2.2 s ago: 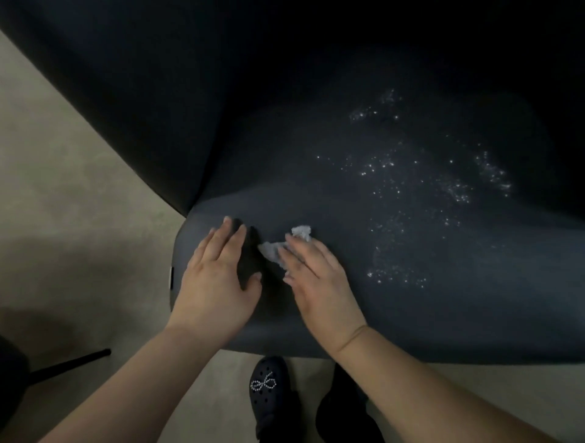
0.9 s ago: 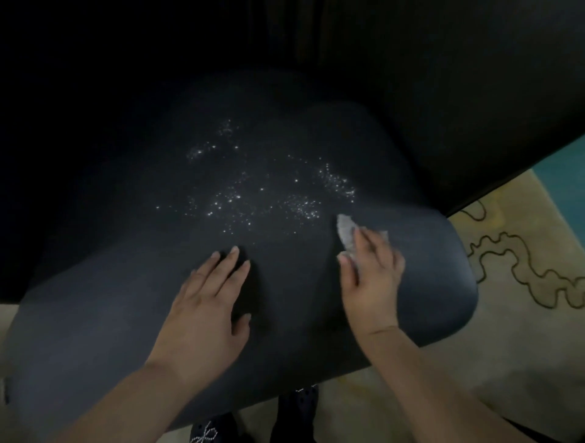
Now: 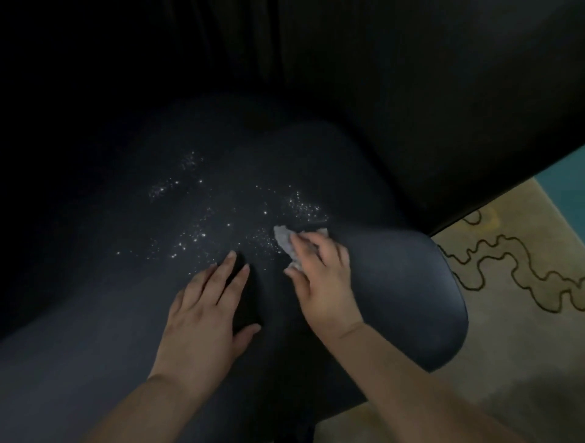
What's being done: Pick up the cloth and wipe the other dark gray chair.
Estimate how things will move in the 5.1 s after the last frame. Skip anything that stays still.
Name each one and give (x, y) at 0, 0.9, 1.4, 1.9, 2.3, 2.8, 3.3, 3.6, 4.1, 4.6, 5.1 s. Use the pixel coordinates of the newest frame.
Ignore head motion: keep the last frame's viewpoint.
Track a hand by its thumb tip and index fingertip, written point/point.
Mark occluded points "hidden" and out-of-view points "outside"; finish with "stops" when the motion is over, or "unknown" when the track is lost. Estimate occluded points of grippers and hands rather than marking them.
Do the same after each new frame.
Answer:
small gray cloth: (291, 243) (272, 174) (264, 176) (243, 156) (216, 135) (158, 172) (169, 239) (249, 204) (199, 218) (116, 191) (142, 176)
left hand: (253, 338)/(238, 272) (188, 280)/(147, 221) (161, 286)/(103, 222) (151, 292)/(98, 226) (156, 297)/(101, 226) (158, 296)/(101, 226) (151, 312)/(102, 249) (139, 326)/(89, 261) (111, 337)/(54, 275) (102, 310)/(41, 258) (98, 287)/(35, 240)
right hand: (293, 266)/(294, 235) (275, 194)/(272, 166) (266, 194)/(265, 169) (250, 173)/(238, 150) (227, 158)/(211, 134) (178, 189)/(156, 171) (192, 251)/(170, 237) (252, 227)/(247, 201) (204, 242)/(196, 214) (133, 216)/(114, 191) (138, 196)/(142, 158)

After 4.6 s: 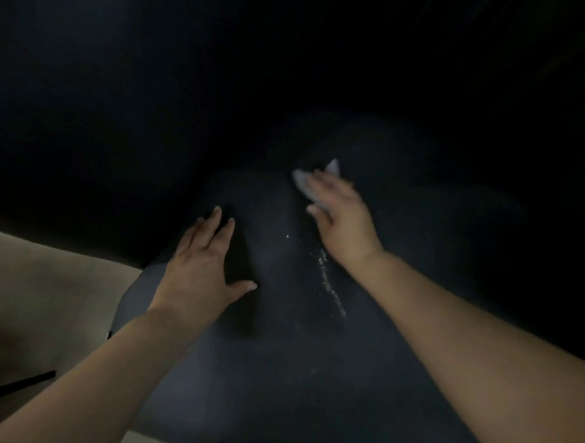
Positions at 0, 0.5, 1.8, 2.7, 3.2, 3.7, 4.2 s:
small gray cloth: (311, 181) (334, 176) (241, 164) (300, 259) (302, 293) (276, 324) (295, 340)
left hand: (258, 280)/(231, 211) (262, 258)/(232, 194) (253, 281)/(215, 218) (278, 307)/(247, 235) (272, 338)/(254, 260) (249, 339)/(246, 273) (241, 331)/(243, 273)
right hand: (312, 209)/(308, 180) (322, 192)/(341, 160) (257, 177)/(239, 157) (309, 284)/(296, 260) (297, 315)/(295, 291) (268, 344)/(263, 317) (288, 360)/(287, 332)

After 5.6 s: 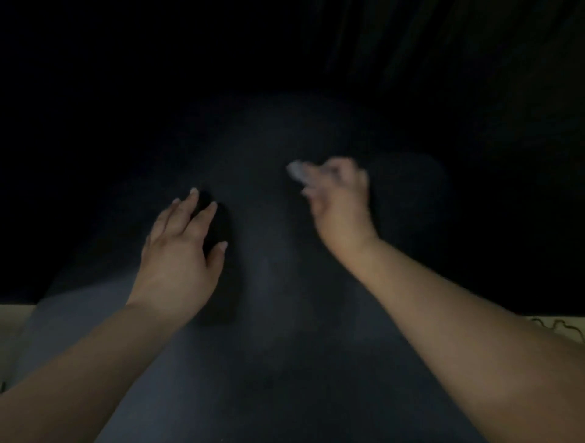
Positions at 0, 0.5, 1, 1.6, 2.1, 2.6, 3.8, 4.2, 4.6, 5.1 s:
small gray cloth: (306, 173) (244, 130) (202, 108) (204, 160) (166, 211) (107, 286) (105, 427) (128, 430) (248, 391) (466, 331)
left hand: (221, 244)/(212, 204) (159, 231)/(149, 194) (126, 244)/(118, 209) (98, 273)/(89, 235) (88, 313)/(83, 265) (52, 357)/(53, 299) (62, 433)/(55, 353) (80, 409)/(80, 340) (181, 402)/(184, 331) (266, 356)/(272, 294)
right hand: (311, 187)/(305, 165) (251, 140)/(246, 123) (182, 101)/(208, 91) (203, 171)/(199, 148) (171, 232)/(164, 207) (124, 306)/(99, 286) outside/(87, 432) outside/(125, 422) (238, 413)/(248, 376) (462, 339)/(481, 319)

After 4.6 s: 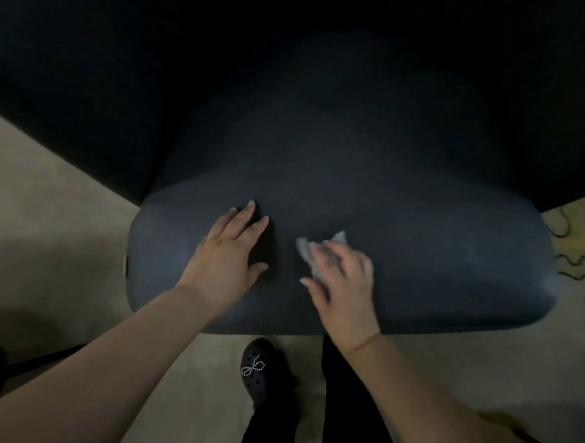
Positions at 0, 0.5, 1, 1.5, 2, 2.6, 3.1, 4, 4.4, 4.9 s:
small gray cloth: (317, 256) (498, 215) (470, 182) outside hidden hidden outside outside outside outside
left hand: (265, 264)/(265, 212) (329, 234)/(331, 186) (342, 192)/(338, 137) outside unknown
right hand: (310, 272)/(317, 244) (494, 221)/(511, 204) (460, 192)/(468, 156) outside unknown

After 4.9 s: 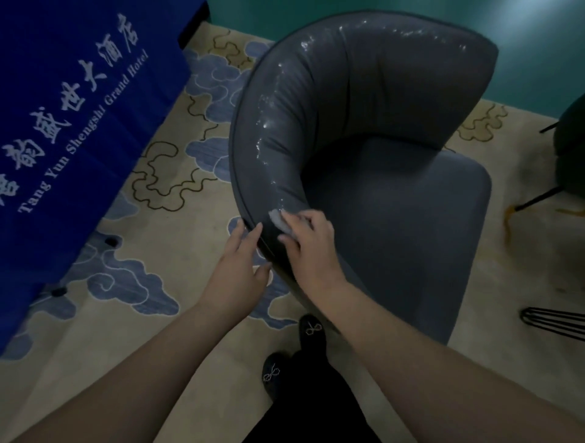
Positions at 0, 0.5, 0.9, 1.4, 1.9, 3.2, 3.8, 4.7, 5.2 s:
small gray cloth: (283, 223) (275, 205) (281, 205) (269, 163) (262, 122) (286, 61) (329, 20) (355, 17) (387, 12)
left hand: (269, 261)/(258, 220) (272, 243)/(238, 197) (265, 222)/(234, 175) (254, 188)/(235, 136) (251, 166)/(232, 110) (261, 89)/(268, 36) (279, 63)/(296, 29) (317, 40)/(339, 12) (338, 29)/(370, 14)
right hand: (287, 237)/(287, 213) (278, 219)/(269, 196) (277, 215)/(270, 196) (262, 170)/(254, 153) (254, 127)/(250, 110) (279, 64)/(280, 50) (323, 22)/(326, 14) (350, 18)/(355, 9) (381, 7)/(389, 5)

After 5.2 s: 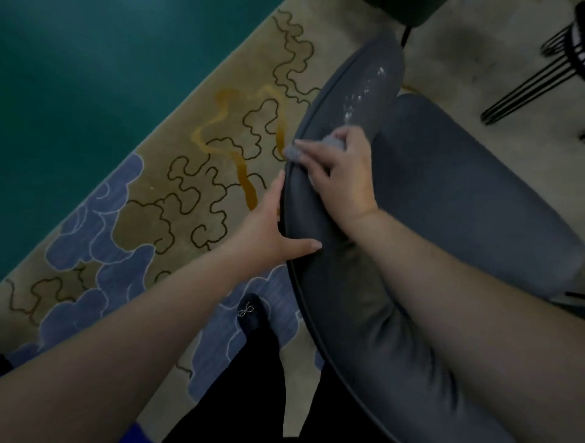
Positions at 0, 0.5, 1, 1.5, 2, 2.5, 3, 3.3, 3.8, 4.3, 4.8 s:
small gray cloth: (315, 150) (334, 111) (357, 69) (376, 57) (397, 43) (398, 40) (403, 54) (381, 107) (350, 174) (368, 171) outside
left hand: (322, 243)/(284, 167) (321, 197)/(297, 127) (328, 164)/(309, 97) (349, 135)/(331, 68) (361, 119)/(347, 52) (358, 116)/(345, 51) (357, 115)/(345, 51) (358, 112)/(346, 53) (361, 109)/(348, 51) (322, 92)/(327, 47) outside
right hand: (302, 154)/(302, 140) (325, 109)/(325, 95) (347, 67)/(349, 56) (379, 55)/(382, 43) (405, 34)/(409, 26) (405, 36)/(405, 31) (407, 58)/(409, 52) (383, 110)/(387, 101) (348, 175)/(355, 166) (366, 177)/(380, 159) outside

